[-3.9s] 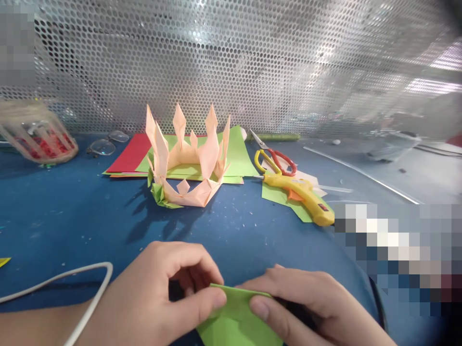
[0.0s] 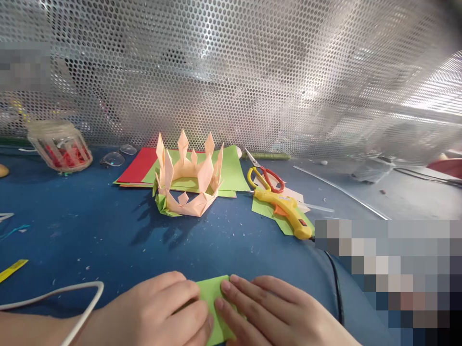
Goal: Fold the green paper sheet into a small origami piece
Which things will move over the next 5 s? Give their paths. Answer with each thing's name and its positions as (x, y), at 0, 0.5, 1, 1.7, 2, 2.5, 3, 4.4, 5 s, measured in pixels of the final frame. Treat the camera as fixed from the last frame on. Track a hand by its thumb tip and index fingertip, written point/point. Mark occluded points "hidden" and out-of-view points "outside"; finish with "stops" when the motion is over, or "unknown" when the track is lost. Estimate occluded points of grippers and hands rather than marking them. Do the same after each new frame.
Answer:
green origami paper: (214, 308) (217, 298) (218, 297) (216, 291) (217, 291) (216, 291) (219, 292) (220, 291) (214, 300)
right hand: (239, 329)/(219, 309) (234, 311)/(228, 310) (232, 313)/(240, 333) (237, 292)/(237, 315) (237, 294)/(239, 313) (236, 292)/(239, 312) (239, 297)/(241, 311) (230, 287)/(212, 266) (231, 282)/(221, 288)

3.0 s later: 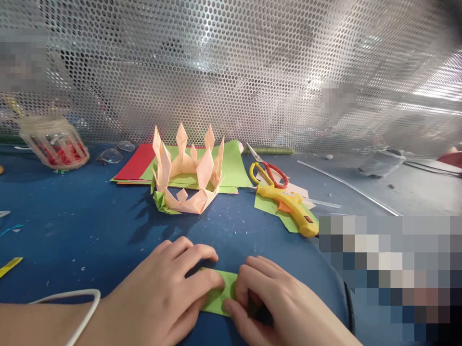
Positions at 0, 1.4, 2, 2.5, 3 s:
green origami paper: (220, 292) (221, 293) (215, 302) (219, 304) (218, 308)
left hand: (187, 281)/(220, 291) (188, 288)/(211, 306) (198, 272)/(205, 291) (198, 291)/(203, 301) (197, 283)/(202, 311)
right hand: (241, 297)/(243, 313) (232, 287)/(213, 266) (233, 282)/(222, 288) (235, 279)/(229, 303) (235, 288)/(223, 300)

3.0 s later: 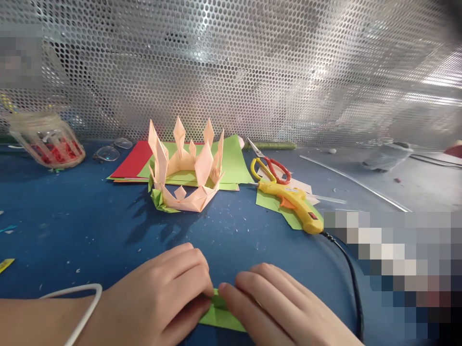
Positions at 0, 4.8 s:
green origami paper: (219, 311) (231, 313)
left hand: (196, 284)/(202, 314) (224, 331)/(223, 303)
right hand: (237, 290)/(224, 302) (260, 297)/(250, 319)

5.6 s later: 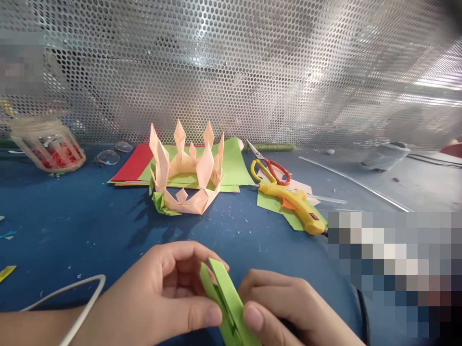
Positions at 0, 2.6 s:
green origami paper: (229, 308) (243, 305)
left hand: (227, 313)/(220, 276) (226, 326)/(267, 290)

